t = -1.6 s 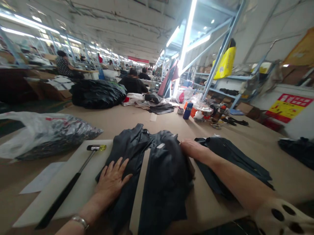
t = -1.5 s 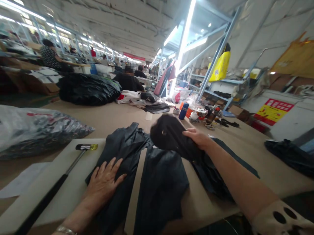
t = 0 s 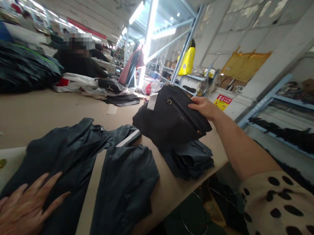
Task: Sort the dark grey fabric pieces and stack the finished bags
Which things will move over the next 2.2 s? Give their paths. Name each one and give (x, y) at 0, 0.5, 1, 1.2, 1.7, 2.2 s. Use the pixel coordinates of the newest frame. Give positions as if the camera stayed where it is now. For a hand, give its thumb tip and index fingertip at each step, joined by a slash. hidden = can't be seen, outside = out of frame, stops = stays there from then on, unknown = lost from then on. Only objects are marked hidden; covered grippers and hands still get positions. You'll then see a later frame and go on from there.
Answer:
dark grey zippered fabric bag: (172, 117) (190, 152) stops
dark grey fabric piece with beige strip: (122, 186) (122, 186) (122, 186) (122, 186) (121, 193) (138, 147)
right hand: (189, 107)/(189, 106) (206, 125)/(208, 122) (183, 152)/(183, 146) (181, 146)/(178, 146) (93, 211)/(84, 215) (148, 133)/(150, 134)

